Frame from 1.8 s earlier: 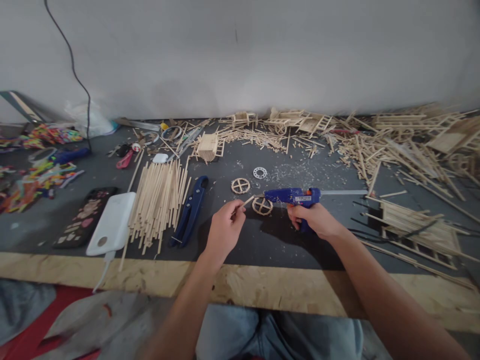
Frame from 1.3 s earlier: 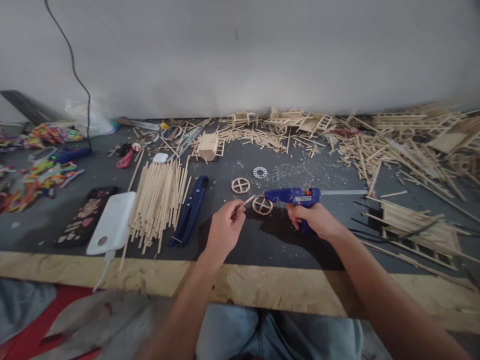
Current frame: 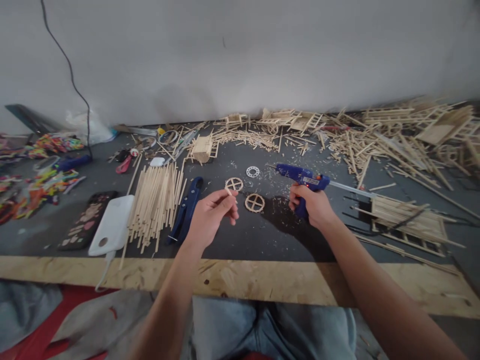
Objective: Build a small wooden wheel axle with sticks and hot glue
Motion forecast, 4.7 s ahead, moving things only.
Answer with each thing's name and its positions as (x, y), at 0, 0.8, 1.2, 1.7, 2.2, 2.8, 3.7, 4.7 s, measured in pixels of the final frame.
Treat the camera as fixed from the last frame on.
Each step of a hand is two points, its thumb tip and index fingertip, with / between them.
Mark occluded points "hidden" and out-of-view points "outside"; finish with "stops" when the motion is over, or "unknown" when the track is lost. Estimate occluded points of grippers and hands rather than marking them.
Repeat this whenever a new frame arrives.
short wooden axle stick: (231, 195) (249, 189) (250, 190) stops
left hand: (235, 198)/(238, 195) (251, 192)/(254, 192) (252, 192)/(256, 192) (253, 193)/(257, 194) stops

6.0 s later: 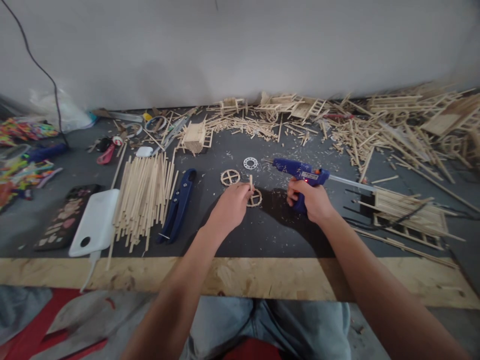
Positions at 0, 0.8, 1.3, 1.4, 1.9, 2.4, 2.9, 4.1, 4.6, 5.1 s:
blue hot glue gun: (302, 171) (302, 173) (301, 171) (302, 172) (300, 179) (299, 181) (300, 181) (299, 172) (268, 164) (265, 164)
left hand: (250, 192)/(254, 197) (251, 189)/(252, 185) (251, 189)/(255, 189) stops
right hand: (288, 184)/(291, 185) (287, 183)/(291, 187) (287, 184)/(292, 189) (288, 185)/(291, 189) (286, 196)/(292, 202) (287, 198)/(292, 202) (288, 199)/(294, 203) (285, 186)/(287, 188) (260, 178)/(270, 186) (257, 177)/(265, 185)

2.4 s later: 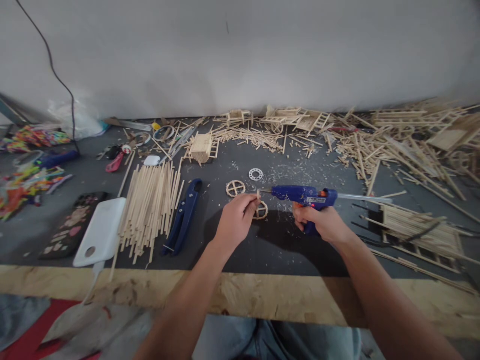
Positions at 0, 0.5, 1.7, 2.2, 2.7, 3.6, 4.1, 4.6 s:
blue hot glue gun: (307, 196) (308, 196) (307, 186) (274, 177) (272, 176) (304, 182) (308, 185) (296, 191)
wooden four-spoke wheel: (235, 188) (235, 188) (235, 188) (235, 188) (235, 188) (236, 188) (235, 175) (249, 183)
left hand: (258, 201)/(261, 200) (258, 201)/(261, 200) (257, 203)/(261, 202) (258, 205)/(261, 203) (257, 205)/(261, 203) (240, 195)/(231, 180) (234, 178)/(234, 169) (242, 182)/(251, 169)
right hand: (295, 213)/(300, 217) (295, 213)/(302, 218) (293, 200)/(294, 201) (267, 190)/(277, 199) (264, 189)/(271, 197) (291, 194)/(293, 194) (293, 197)/(293, 199) (281, 201)/(287, 210)

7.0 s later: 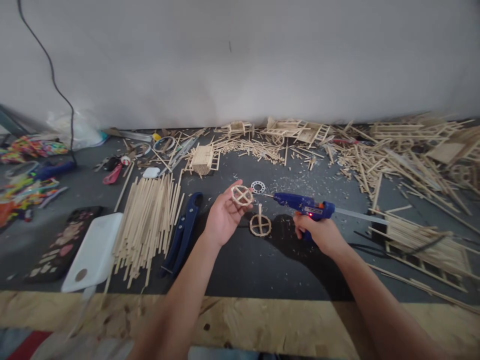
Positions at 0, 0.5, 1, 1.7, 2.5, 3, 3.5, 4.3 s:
blue hot glue gun: (307, 206) (318, 201) (322, 219) stops
wooden four-spoke wheel: (260, 225) (260, 225) (260, 225) (259, 225) (266, 220) (274, 225) (279, 231) (281, 232)
wooden four-spoke wheel: (241, 195) (232, 194) (236, 194) (235, 147) (254, 155) (264, 150) (269, 156) (271, 159)
short wooden axle stick: (260, 214) (260, 214) (260, 214) (259, 214) (264, 198) (269, 193) (270, 196) (273, 198)
left hand: (233, 191)/(241, 182) (223, 190)/(232, 189) (235, 192)/(235, 188) (238, 144)/(237, 137) (252, 142)/(260, 149) (256, 148)/(260, 153) (264, 155)/(267, 157) (266, 158)/(269, 159)
right hand: (292, 218)/(296, 224) (319, 197)/(311, 208) (333, 219)/(330, 223) (262, 215)/(256, 213) (262, 192)/(263, 197) (265, 186)/(268, 192) (264, 188)/(269, 195) (266, 192)/(272, 194)

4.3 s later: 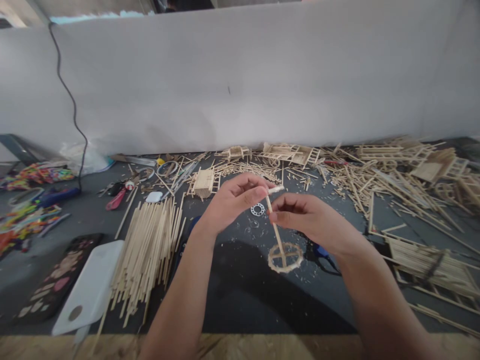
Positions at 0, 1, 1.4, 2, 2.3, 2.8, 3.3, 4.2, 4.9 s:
wooden four-spoke wheel: (285, 257) (287, 253) (285, 252) (293, 232) (290, 248) (296, 252) (297, 253) (298, 251) (286, 242)
wooden four-spoke wheel: (271, 191) (275, 192) (278, 192) (279, 194) (280, 185) (279, 178) (278, 179) (278, 181) (278, 184)
short wooden axle stick: (275, 224) (278, 223) (277, 222) (288, 219) (281, 217) (285, 215) (285, 215) (285, 215) (280, 215)
left hand: (267, 191)/(270, 190) (273, 193)/(271, 195) (275, 197)/(272, 194) (287, 213)/(283, 193) (268, 185)/(278, 182) (269, 189)/(277, 176) (263, 190)/(275, 178) (262, 193)/(276, 183) (262, 190)/(278, 182)
right hand: (268, 220)/(274, 222) (270, 214)/(275, 219) (272, 211)/(276, 217) (280, 206)/(277, 209) (275, 201)/(276, 208) (278, 197)/(280, 209) (279, 198)/(282, 209) (277, 196)/(281, 208) (276, 198)/(274, 206)

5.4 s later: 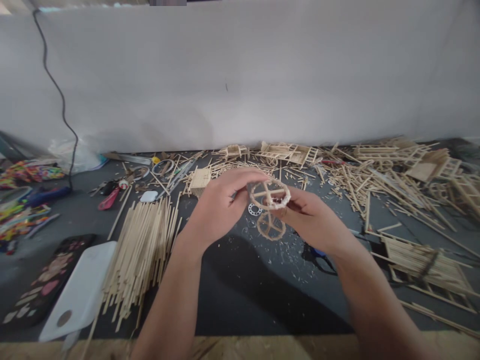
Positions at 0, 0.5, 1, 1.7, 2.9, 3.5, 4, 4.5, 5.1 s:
wooden four-spoke wheel: (271, 226) (247, 233) (239, 233) (240, 234) (240, 234) (240, 234) (239, 234) (245, 225) (256, 215)
wooden four-spoke wheel: (270, 194) (245, 214) (239, 220) (242, 221) (242, 218) (242, 219) (241, 221) (250, 201) (272, 181)
short wooden axle stick: (270, 213) (246, 224) (239, 227) (241, 228) (241, 227) (241, 227) (241, 228) (248, 215) (263, 199)
left hand: (245, 187)/(270, 178) (248, 186)/(257, 187) (248, 188)/(255, 188) (250, 210)/(255, 199) (251, 215)/(254, 203) (247, 215)/(253, 203) (247, 208)/(251, 196) (236, 186)/(243, 183) (246, 205)/(256, 198)
right hand: (269, 207)/(261, 206) (246, 223)/(236, 222) (238, 227)/(231, 226) (240, 228)/(234, 227) (239, 229)/(235, 227) (238, 229)/(233, 225) (237, 229)/(233, 228) (248, 214)/(238, 212) (264, 199)/(256, 200)

